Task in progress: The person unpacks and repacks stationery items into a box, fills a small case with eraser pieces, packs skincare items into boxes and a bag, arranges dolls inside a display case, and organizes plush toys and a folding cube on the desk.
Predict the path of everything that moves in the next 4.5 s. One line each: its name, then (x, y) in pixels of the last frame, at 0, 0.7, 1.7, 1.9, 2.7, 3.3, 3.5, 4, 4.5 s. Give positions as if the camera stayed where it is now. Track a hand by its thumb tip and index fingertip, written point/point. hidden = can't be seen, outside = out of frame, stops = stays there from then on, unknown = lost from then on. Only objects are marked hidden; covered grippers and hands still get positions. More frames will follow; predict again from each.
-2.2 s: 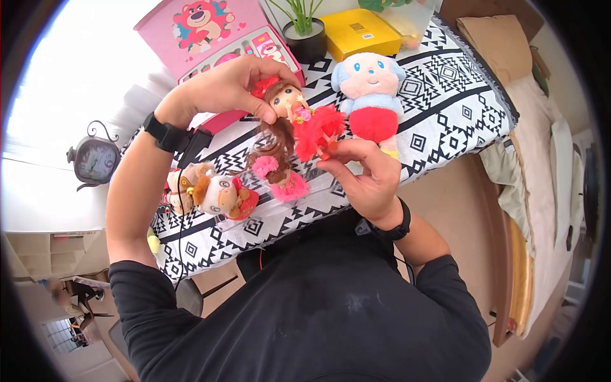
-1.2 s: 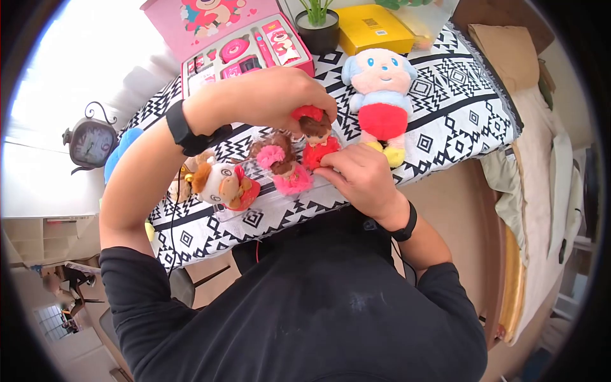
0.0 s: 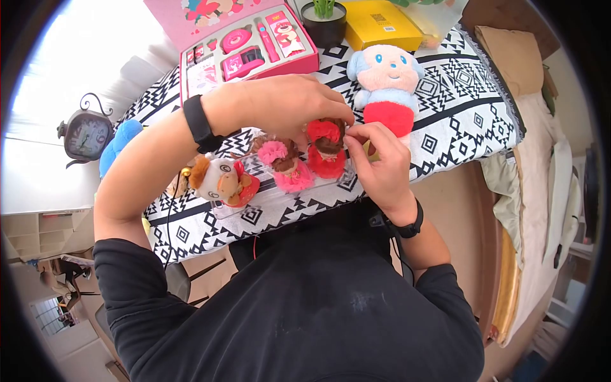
doll in red dress: (327, 150) (325, 151) (324, 149) (324, 149) (325, 150) (325, 150) (325, 150) (325, 150) (324, 166)
doll in pink dress: (284, 165) (284, 165) (284, 165) (284, 165) (284, 165) (284, 165) (284, 165) (284, 165) (287, 179)
clear plastic display case: (279, 188) (279, 188) (279, 188) (279, 188) (279, 188) (279, 188) (279, 190) (283, 180) (282, 201)
left hand: (300, 142)/(343, 121) (318, 125)/(333, 118) (312, 128)/(350, 119) (312, 127)/(333, 124) (249, 113)/(266, 92) (226, 217)/(192, 198) (239, 214)/(205, 188) (240, 208)/(214, 184) (269, 201)/(283, 184)
right hand: (348, 139)/(352, 134) (332, 142)/(336, 129) (334, 149)/(336, 131) (334, 151)/(336, 132) (348, 149)/(351, 124) (352, 187)/(359, 166) (344, 189)/(353, 162) (330, 183)/(352, 144) (322, 197)/(326, 173)

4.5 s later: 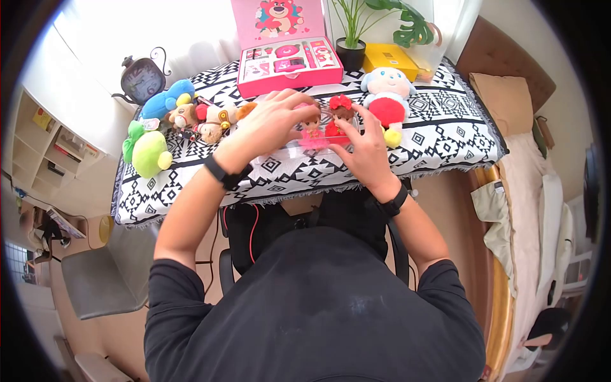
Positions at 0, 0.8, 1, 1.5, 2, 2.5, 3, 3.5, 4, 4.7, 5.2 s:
doll in red dress: (340, 120) (341, 120) (341, 120) (346, 115) (343, 113) (341, 119) (341, 119) (332, 98) (251, 32) (227, 42) (224, 45)
doll in pink dress: (311, 129) (313, 132) (313, 133) (325, 130) (325, 130) (325, 130) (325, 130) (284, 94) (209, 30) (201, 43) (200, 47)
small white and red plush animal: (246, 112) (246, 112) (246, 112) (246, 112) (246, 112) (246, 112) (246, 112) (245, 111) (186, 45) (182, 62) (181, 65)
clear plastic display case: (304, 145) (306, 145) (306, 147) (314, 147) (313, 146) (308, 141) (301, 142) (291, 122) (217, 53) (204, 65) (203, 69)
left hand: (297, 133)/(313, 115) (313, 124)/(322, 120) (315, 124)/(321, 120) (340, 131)/(341, 129) (341, 134)/(339, 133) (310, 106)/(324, 105) (248, 145)/(246, 137) (240, 131)/(236, 118) (170, 43)/(179, 54) (173, 57)/(178, 65) (174, 63)/(179, 67)
right hand: (335, 145)/(342, 119) (338, 147)/(343, 126) (344, 148)/(349, 122) (356, 148)/(364, 132) (360, 149)/(363, 135) (357, 149)/(365, 129) (356, 130)/(355, 125) (341, 110)/(337, 97) (248, 26)/(252, 36) (223, 37)/(234, 47) (220, 48)/(228, 51)

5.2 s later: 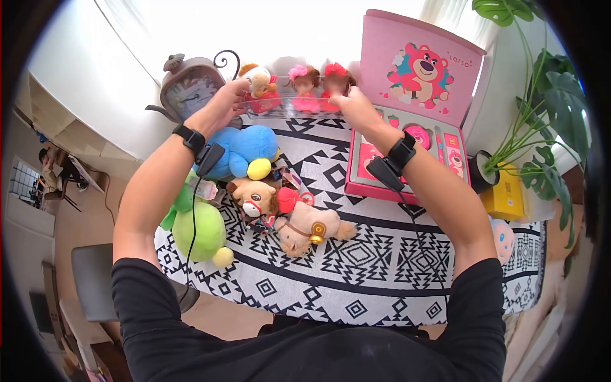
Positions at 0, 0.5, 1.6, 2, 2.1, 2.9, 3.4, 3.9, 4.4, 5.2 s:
doll in red dress: (334, 84) (336, 93) (335, 98) stops
doll in pink dress: (305, 88) (306, 95) (308, 96) (307, 96) (307, 96) (307, 96) stops
small white and red plush animal: (260, 86) (266, 90) (269, 91) (270, 91) (271, 92) (270, 92) (269, 93) (269, 92) (276, 102) (276, 102)
clear plastic display case: (291, 104) (295, 107) (300, 109) stops
left hand: (251, 83)/(257, 89) (264, 97)/(266, 94) (271, 107)/(264, 105) (260, 108)/(255, 92) (258, 107)/(262, 89) (264, 114)/(267, 95) (258, 116)/(263, 97) (262, 122)/(264, 101) (295, 85)/(311, 77) (308, 88)/(311, 86)
right hand: (331, 95)/(339, 97) (324, 97)/(328, 105) (335, 87)/(331, 91) (350, 100)/(339, 94) (349, 115)/(338, 107) (352, 113)/(340, 114) (347, 112)/(337, 117) (351, 115)/(336, 112) (369, 118)/(353, 110) (367, 125)/(350, 116)

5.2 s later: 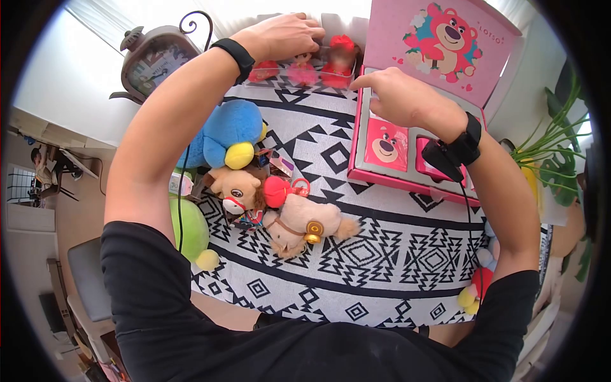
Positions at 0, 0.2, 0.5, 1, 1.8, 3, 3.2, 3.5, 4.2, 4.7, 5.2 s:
pink Lotso bear box: (418, 129) (418, 129) (418, 129) (418, 129) (418, 129) (403, 114) (414, 120) (410, 116) (428, 128) (424, 137) (416, 130)
left hand: (302, 50)/(306, 48) (302, 50)/(303, 48) (305, 49)/(309, 46) (305, 45)/(324, 40) (208, 308)/(204, 309) (407, 7)/outside (416, 21)/outside (403, 1)/outside (427, 64)/(430, 50) (395, 205)/(396, 145) (364, 179)/(369, 118)
right hand: (377, 98)/(356, 85) (378, 100)/(358, 88) (380, 102)/(359, 90) (381, 101)/(360, 89) (400, 356)/(415, 354) (477, 307)/(496, 303) (484, 300)/(504, 295) (483, 300)/(504, 292) (479, 291)/(499, 281) (479, 294)/(498, 280) (481, 205)/(489, 177)

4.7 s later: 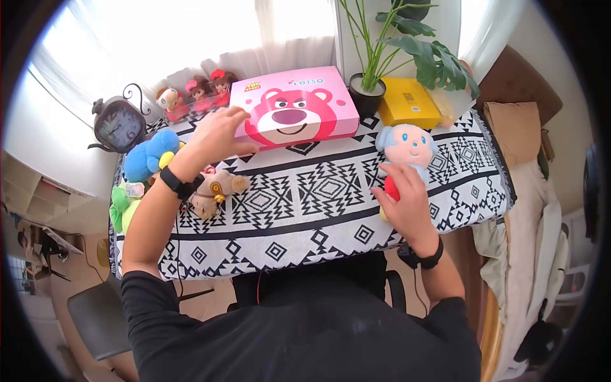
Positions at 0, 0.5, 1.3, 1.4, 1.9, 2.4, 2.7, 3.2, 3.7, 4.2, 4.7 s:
blue penguin plush: (152, 156) (152, 156) (152, 156) (152, 156) (157, 153) (184, 133) (230, 143) (304, 93) (293, 57) (293, 36) (302, 36)
left hand: (256, 149)/(244, 115) (245, 149)/(237, 111) (217, 161)/(206, 126) (176, 160)/(160, 134) (150, 173)/(149, 138) (166, 139)/(176, 107) (250, 157)/(256, 133) (276, 130)/(267, 101) (289, 77)/(290, 61) (297, 49)/(288, 39) (309, 49)/(299, 38)
right hand: (376, 189)/(383, 165) (347, 126)/(341, 104) (363, 150)/(355, 124) (377, 170)/(371, 145) (358, 205)/(355, 180) (316, 203)/(316, 154) (276, 215)/(275, 135) (317, 126)/(309, 102) (294, 82)/(304, 71) (288, 154)/(282, 110) (286, 144)/(280, 103)

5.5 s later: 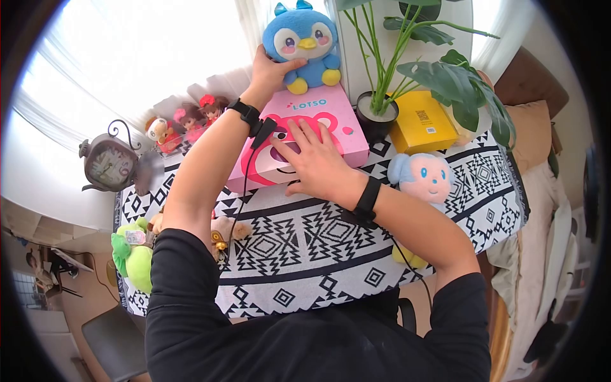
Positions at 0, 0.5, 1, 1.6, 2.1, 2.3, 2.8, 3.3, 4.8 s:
blue penguin plush: (302, 50) (303, 48) (301, 49) (289, 63) stops
green plush with yellow duck on head: (135, 258) (135, 258) (135, 258) (135, 258) (132, 261) (122, 266) (188, 286) (255, 264) (259, 265)
left hand: (306, 62)/(282, 45) (299, 58)/(281, 42) (298, 65)/(271, 45) (135, 227)/(119, 212) (154, 278)/(124, 268) (132, 285)/(115, 275) (141, 303)/(152, 272) (231, 285)/(236, 246) (250, 294)/(239, 252)
right hand: (290, 187)/(276, 139) (288, 182)/(277, 139) (289, 182)/(276, 139) (228, 276)/(239, 267) (192, 297)/(184, 285) (190, 293)/(176, 277) (220, 344)/(190, 265) (292, 327)/(285, 274) (312, 277)/(306, 264)

